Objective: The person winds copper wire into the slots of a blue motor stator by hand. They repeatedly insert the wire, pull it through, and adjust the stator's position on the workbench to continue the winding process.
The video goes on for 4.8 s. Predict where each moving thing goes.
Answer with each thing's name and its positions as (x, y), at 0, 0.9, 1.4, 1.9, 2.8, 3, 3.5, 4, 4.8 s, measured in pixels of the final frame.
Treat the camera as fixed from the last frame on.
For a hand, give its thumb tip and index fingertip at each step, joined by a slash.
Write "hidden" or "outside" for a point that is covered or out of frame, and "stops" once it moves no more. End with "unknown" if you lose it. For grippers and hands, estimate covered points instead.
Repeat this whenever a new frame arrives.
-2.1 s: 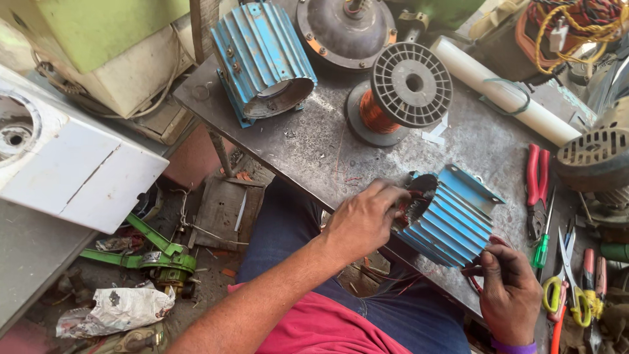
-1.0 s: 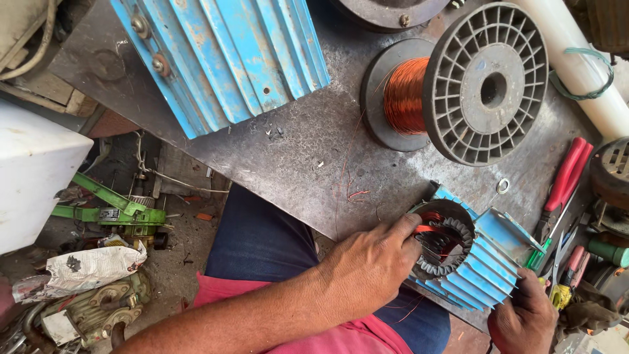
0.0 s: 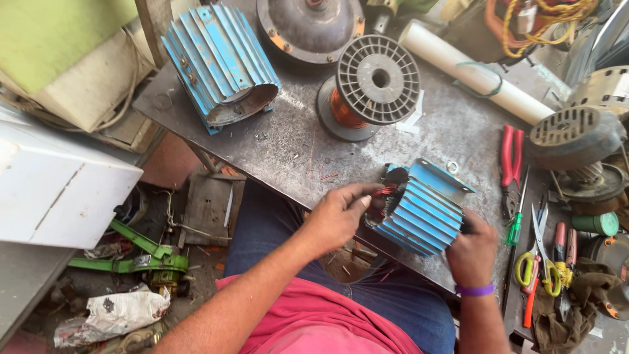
blue finned motor stator: (421, 208) (427, 221) (414, 222) (416, 223) (411, 221) (414, 222) (412, 219) (408, 217) (415, 219)
left hand: (369, 200)/(384, 189) (383, 206)/(390, 198) (381, 218)/(384, 209) (382, 213)/(394, 213) (383, 214)/(386, 208) (389, 215)/(393, 211) (386, 215)/(395, 209) (385, 215)/(388, 211) (392, 206)/(393, 211)
right hand: (445, 225)/(444, 213) (446, 246)/(452, 233) (444, 252)/(445, 250) (436, 252)/(440, 238) (424, 249)/(435, 232) (426, 247)/(436, 231) (423, 241)/(429, 228) (419, 245)/(432, 229) (428, 244)/(439, 234)

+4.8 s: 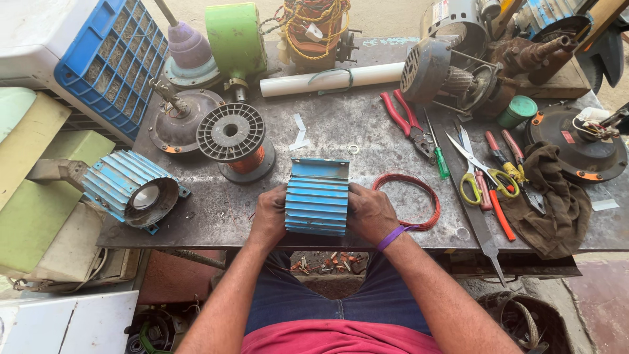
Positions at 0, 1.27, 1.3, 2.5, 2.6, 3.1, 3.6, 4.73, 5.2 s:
blue finned motor stator: (317, 198) (303, 195) (303, 194) (305, 195) (305, 195) (310, 193) stops
left hand: (298, 199)/(300, 202) (288, 192)/(285, 188) (288, 192)/(285, 188) (293, 197)/(296, 189) (290, 196)/(292, 188) (289, 195)/(286, 189) (293, 192)/(294, 186) stops
right hand: (337, 210)/(338, 197) (345, 202)/(343, 186) (343, 202)/(340, 185) (334, 204)/(331, 185) (335, 205)/(330, 186) (333, 203)/(329, 181) (330, 197)/(329, 177) (337, 198)/(332, 188) (329, 205)/(325, 189)

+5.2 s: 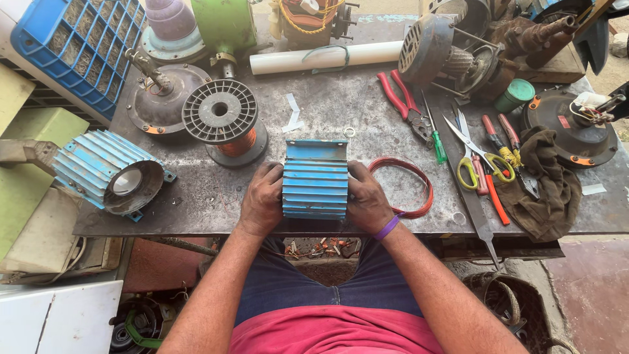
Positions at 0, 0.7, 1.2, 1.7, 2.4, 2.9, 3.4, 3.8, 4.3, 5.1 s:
blue finned motor stator: (316, 180) (316, 182) (316, 182) (315, 183) (320, 193) stops
left hand: (291, 185)/(295, 176) (293, 183)/(294, 177) (293, 183)/(299, 172) (297, 174)/(292, 172) (291, 188)/(292, 162) (292, 187)/(296, 166) (293, 189)/(288, 189) (283, 190)/(283, 190) (285, 195)/(291, 183) (283, 198)/(289, 186)
right hand: (331, 191)/(328, 175) (335, 192)/(334, 178) (344, 190)/(341, 179) (345, 185)/(339, 172) (343, 197)/(336, 171) (345, 192)/(339, 169) (343, 189)/(335, 170) (340, 189)/(336, 172) (344, 198)/(338, 186) (339, 199)/(331, 188)

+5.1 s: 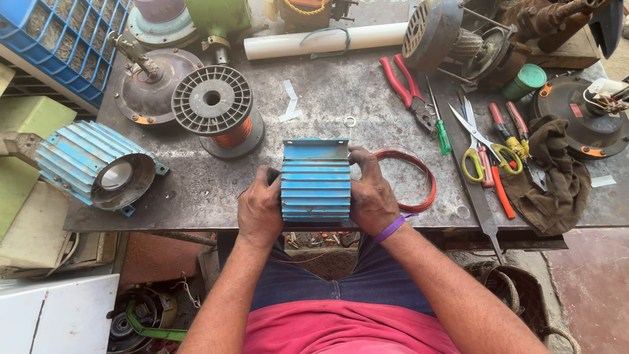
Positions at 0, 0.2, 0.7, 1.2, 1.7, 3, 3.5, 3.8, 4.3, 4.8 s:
white insulation paper strip: (290, 116) (290, 116) (290, 116) (290, 116) (290, 116) (352, 253) (376, 306) (392, 312) (411, 311) (409, 304)
left hand: (282, 187)/(288, 176) (289, 188)/(289, 175) (287, 173)/(288, 169) (287, 175)/(286, 175) (286, 167)/(284, 165) (338, 263)/(326, 234) (359, 298)/(358, 285) (382, 323)/(388, 303) (404, 321)/(405, 306) (404, 311)/(409, 295)
right hand: (340, 189)/(332, 177) (336, 186)/(333, 167) (333, 168)/(346, 127) (334, 174)/(347, 127) (347, 168)/(347, 150) (372, 248)/(374, 241) (389, 322)/(383, 299) (412, 319)/(405, 303) (425, 321)/(421, 305) (421, 310)/(416, 296)

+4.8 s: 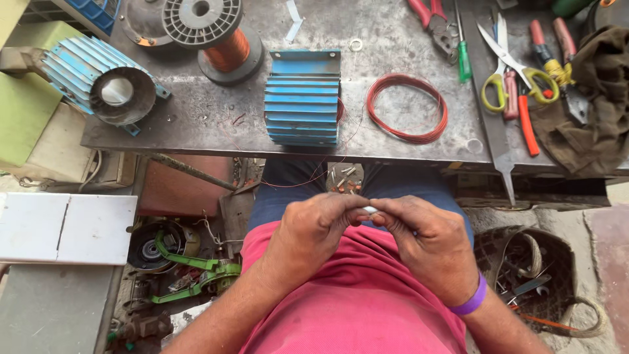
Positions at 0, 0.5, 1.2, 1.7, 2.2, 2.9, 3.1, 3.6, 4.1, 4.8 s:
blue finned motor stator: (304, 99) (304, 99) (271, 100) (259, 109) (271, 104) (263, 107) (276, 103) stops
copper wire winding: (340, 110) (340, 110) (319, 125) (319, 125) (320, 125) (305, 130) (306, 128) (326, 120) stops
white insulation paper strip: (369, 209) (363, 119) hidden hidden hidden (336, 97) (328, 98) hidden hidden hidden
left hand: (359, 214)/(366, 199) (237, 107)/(246, 115) (244, 102)/(249, 103) (239, 102)/(241, 107) (247, 98)/(249, 107) (244, 102)/(245, 110) (247, 99)/(250, 103) (247, 97)/(251, 102) (244, 100)/(249, 105) (240, 97)/(249, 99)
right hand: (379, 215)/(375, 201) (373, 136)/(378, 125) (316, 102)/(319, 91) unknown

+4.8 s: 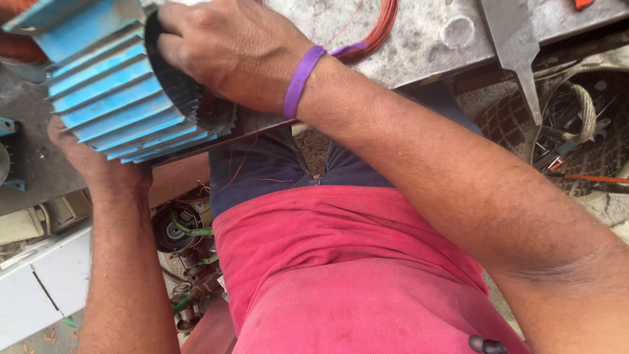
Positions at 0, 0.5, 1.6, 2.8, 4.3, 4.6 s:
blue finned motor stator: (130, 84) (137, 89) (145, 82) (168, 54) (159, 65) (166, 64)
copper wire winding: (212, 102) (216, 101) (220, 101) (196, 95) hidden hidden
left hand: (90, 96)/(105, 92) (103, 92)/(111, 98) (118, 85)/(122, 87) (128, 10)/(149, 2) (165, 37)/outside (161, 36)/outside
right hand: (191, 53)/(189, 49) (214, 67)/(204, 54) (213, 62)/(204, 30) (234, 138)/(216, 117) (188, 149)/(183, 135) (202, 145)/(202, 125)

